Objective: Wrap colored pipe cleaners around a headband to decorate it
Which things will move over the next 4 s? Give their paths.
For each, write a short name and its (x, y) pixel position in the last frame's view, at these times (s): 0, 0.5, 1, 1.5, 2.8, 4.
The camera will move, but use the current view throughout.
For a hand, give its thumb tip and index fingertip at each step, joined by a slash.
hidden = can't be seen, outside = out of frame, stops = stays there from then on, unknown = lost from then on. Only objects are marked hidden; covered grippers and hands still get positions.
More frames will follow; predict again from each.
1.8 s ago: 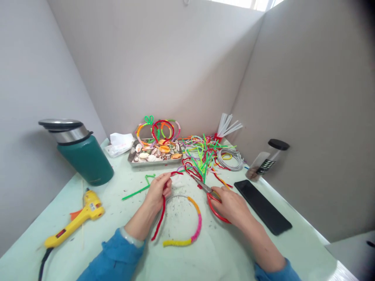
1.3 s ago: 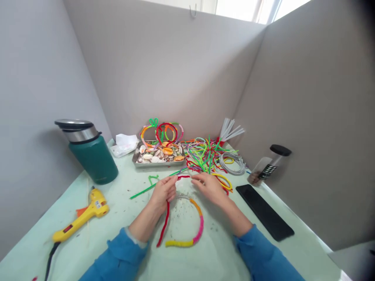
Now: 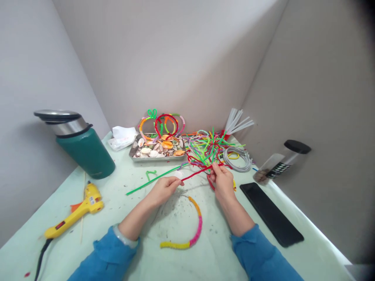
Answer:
red pipe cleaner: (200, 172) (200, 168) (203, 168) (202, 169) (204, 162) (198, 162)
left hand: (182, 182)/(184, 188) (179, 177)/(181, 183) (183, 183)/(181, 191) (183, 184)/(182, 186) (185, 188)/(184, 189) (181, 188)/(180, 197)
right hand: (213, 162)/(213, 172) (214, 162)/(209, 167) (192, 173)/(192, 182) (190, 176)/(193, 184) (193, 174)/(195, 182) (188, 182)/(192, 189)

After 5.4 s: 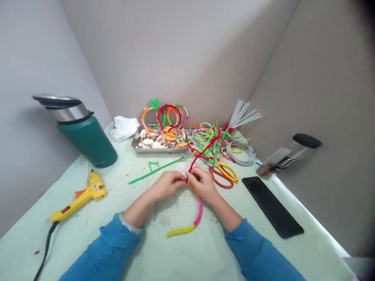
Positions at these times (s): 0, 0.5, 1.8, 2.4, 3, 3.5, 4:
red pipe cleaner: (201, 153) (203, 153) (189, 151) stops
left hand: (184, 183)/(185, 185) (186, 181)/(187, 184) (185, 175)/(188, 175) (185, 176)/(187, 176) (186, 176)/(187, 174) (187, 176)/(187, 178) (188, 175)/(183, 171)
right hand: (189, 174)/(192, 181) (190, 171)/(193, 177) (189, 177)/(185, 173) (190, 177)/(187, 176) (191, 177)/(188, 175) (191, 177)/(189, 178) (191, 175)/(187, 176)

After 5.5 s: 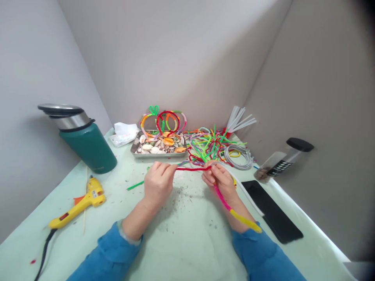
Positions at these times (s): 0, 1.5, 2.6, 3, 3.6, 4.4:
red pipe cleaner: (187, 169) (192, 225) (192, 218) (192, 214) (195, 174) (188, 167)
headband partly wrapped in yellow, pink and orange: (218, 191) (206, 205) stops
left hand: (174, 172)/(178, 167) (182, 181)/(185, 181) (182, 179)/(183, 181) (185, 179)/(181, 180) (184, 176)/(182, 181) (185, 174)/(180, 179)
right hand: (212, 166)/(209, 167) (189, 180)/(185, 181) stops

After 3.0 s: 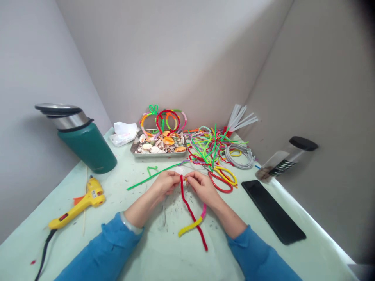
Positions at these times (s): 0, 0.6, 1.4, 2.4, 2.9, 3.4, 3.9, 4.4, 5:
red pipe cleaner: (192, 215) (196, 174) (188, 167) (192, 166) (199, 158) (182, 151) (187, 158) (191, 167) (189, 185)
left hand: (185, 179)/(181, 180) (184, 176)/(182, 182) (186, 174)/(181, 179) (187, 176)/(180, 181) (184, 178)/(190, 174) (186, 177)/(190, 176) (188, 177)/(188, 179) (189, 177)/(187, 185) (186, 180)/(188, 182)
right hand: (189, 179)/(185, 180) (188, 179)/(186, 182) (189, 178)/(187, 181) (188, 180)/(186, 180) (192, 174)/(191, 177) (191, 176)/(190, 178) (191, 177)/(192, 178) (191, 178)/(190, 179) (191, 177)/(188, 177)

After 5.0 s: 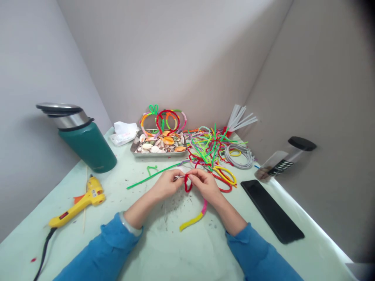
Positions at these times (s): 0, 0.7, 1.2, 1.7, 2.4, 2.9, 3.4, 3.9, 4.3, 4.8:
red pipe cleaner: (188, 184) (192, 188) (187, 186) (191, 185) (190, 187) (188, 163) (185, 156) (184, 159) (180, 165) (180, 183)
left hand: (185, 179)/(187, 181) (184, 179)/(185, 177) (183, 177)/(184, 179) (183, 176)/(180, 181) (182, 177)/(178, 186) (181, 169)/(181, 168) (186, 181)/(190, 176) (185, 176)/(186, 178) (187, 174)/(185, 182) (187, 175)/(184, 185)
right hand: (191, 177)/(187, 176) (190, 176)/(188, 177) (189, 177)/(186, 178) (197, 168)/(190, 170) (185, 183)/(187, 186) (189, 180)/(190, 181) (190, 178)/(191, 179) (191, 175)/(190, 179) stops

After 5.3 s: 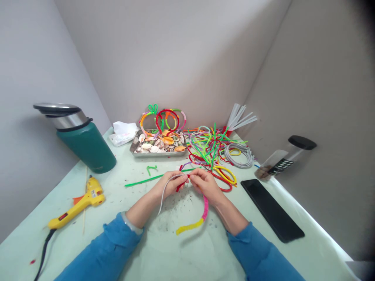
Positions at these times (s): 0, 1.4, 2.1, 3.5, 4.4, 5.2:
red pipe cleaner: (180, 185) (184, 187) (178, 181) (175, 171) (172, 163) (171, 158)
headband partly wrapped in yellow, pink and orange: (206, 198) (205, 199) (205, 200) (195, 184) (201, 191) (203, 191)
left hand: (190, 177)/(187, 185) (180, 183)/(183, 179) (186, 177)/(181, 183) (174, 169)/(169, 174) (178, 172)/(182, 171) (181, 175)/(184, 172)
right hand: (190, 176)/(191, 178) (189, 178)/(190, 179) (188, 180)/(189, 181) (184, 161)/(183, 170) (185, 171)/(186, 175) (186, 172)/(189, 176)

